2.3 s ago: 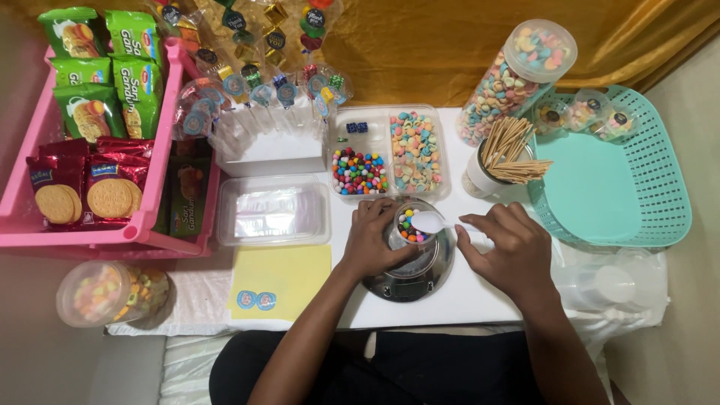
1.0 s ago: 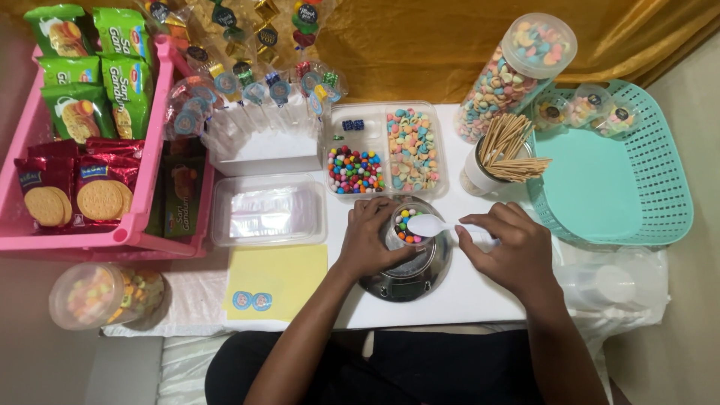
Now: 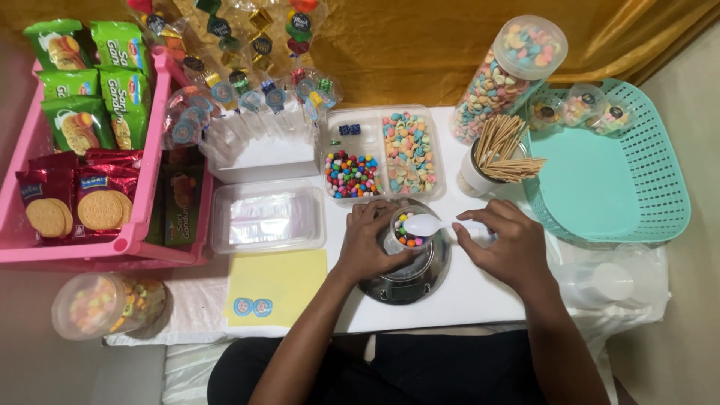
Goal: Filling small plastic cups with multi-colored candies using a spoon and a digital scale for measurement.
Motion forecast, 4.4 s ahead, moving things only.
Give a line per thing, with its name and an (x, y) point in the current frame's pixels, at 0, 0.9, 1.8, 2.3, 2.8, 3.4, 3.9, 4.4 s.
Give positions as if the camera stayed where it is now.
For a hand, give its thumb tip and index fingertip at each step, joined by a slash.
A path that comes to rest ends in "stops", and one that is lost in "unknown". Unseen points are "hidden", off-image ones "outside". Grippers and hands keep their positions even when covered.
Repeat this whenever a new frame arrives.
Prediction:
white plastic spoon: (440, 225) (412, 167) (386, 156) (382, 160) (381, 163) (385, 148) (414, 185) (441, 218)
right hand: (456, 227)/(462, 220) (409, 158)/(412, 152) (397, 151)/(399, 147) (393, 156)/(394, 149) (395, 157)/(394, 153) (403, 147)/(400, 141) (431, 182)/(431, 176) (459, 215)/(459, 210)

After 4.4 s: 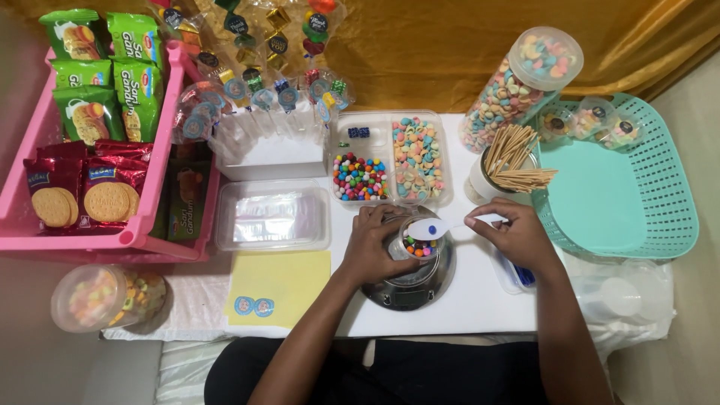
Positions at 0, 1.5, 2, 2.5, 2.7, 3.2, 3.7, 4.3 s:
white plastic spoon: (449, 225) (466, 228) (452, 236) (464, 229) (461, 236) (456, 237) (462, 233) (463, 231)
right hand: (467, 224)/(468, 218) (484, 235)/(492, 230) (463, 241)/(470, 236) (481, 231)/(489, 227) (477, 238)/(483, 233) (468, 243)/(474, 239) (472, 242)/(478, 237) (476, 242)/(483, 235)

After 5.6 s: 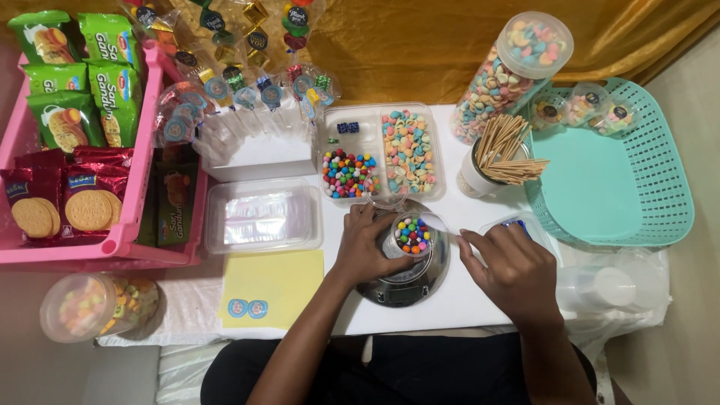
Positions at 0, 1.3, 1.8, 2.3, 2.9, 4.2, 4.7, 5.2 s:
white plastic spoon: (450, 233) (449, 231) (444, 216) (400, 162) (385, 157) (446, 227) (442, 245) (436, 243)
right hand: (461, 240)/(467, 237) (461, 239)/(467, 236) (460, 218)/(470, 213) (414, 159)/(417, 157) (395, 151)/(401, 150) (468, 229)/(468, 222) (460, 235)/(469, 241) (443, 250)/(459, 241)

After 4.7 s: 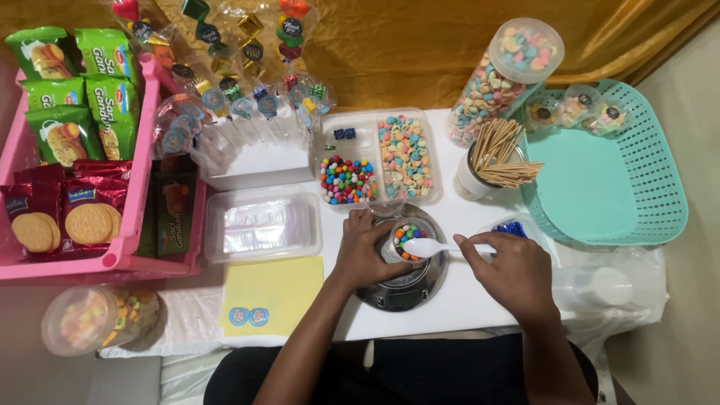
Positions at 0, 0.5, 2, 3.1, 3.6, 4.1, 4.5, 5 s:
white plastic spoon: (443, 247) (437, 246) (449, 238) (449, 241) (439, 239) (439, 210) (435, 208) (411, 163)
right hand: (461, 238)/(470, 244) (444, 253)/(459, 244) (462, 246)/(471, 237) (462, 250)/(470, 242) (451, 246)/(461, 238) (451, 213)/(460, 208) (448, 211)/(454, 210) (415, 150)/(421, 147)

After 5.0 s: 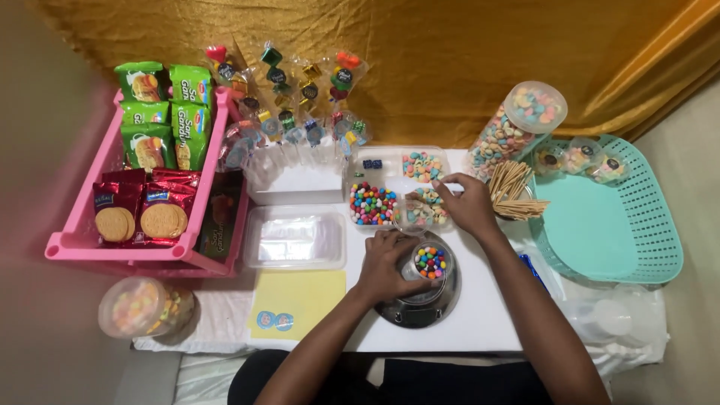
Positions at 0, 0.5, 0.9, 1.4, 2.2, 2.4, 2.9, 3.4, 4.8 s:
white plastic spoon: (430, 194) (412, 188) (404, 191) (399, 190) (402, 194) (401, 195) (407, 189) (423, 204) (455, 249)
right hand: (434, 183)/(439, 181) (420, 186)/(423, 183) (414, 186)/(417, 183) (405, 186)/(406, 183) (407, 189)/(412, 187) (407, 191)/(414, 188) (421, 185)/(421, 181) (433, 202)/(434, 195) (462, 246)/(469, 244)

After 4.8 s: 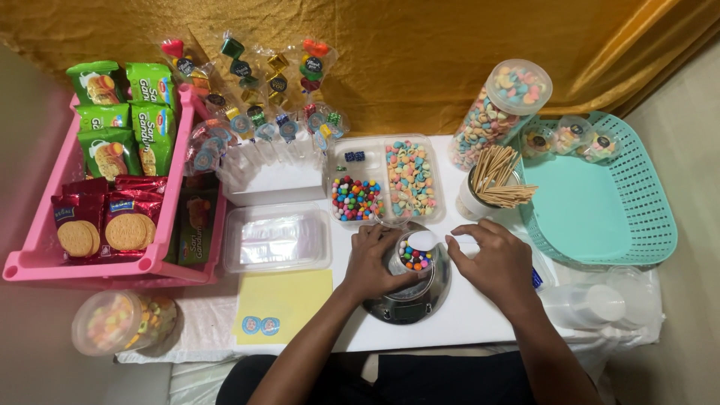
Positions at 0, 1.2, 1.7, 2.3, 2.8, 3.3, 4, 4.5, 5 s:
white plastic spoon: (442, 241) (441, 240) (437, 219) (390, 188) (379, 188) (385, 187) (434, 223) (445, 242) (451, 249)
right hand: (449, 238)/(457, 235) (450, 240)/(457, 233) (447, 220)/(453, 213) (399, 186)/(400, 182) (388, 186)/(389, 183) (399, 186)/(395, 181) (450, 219)/(452, 212) (459, 242)/(459, 236) (467, 249)/(472, 243)

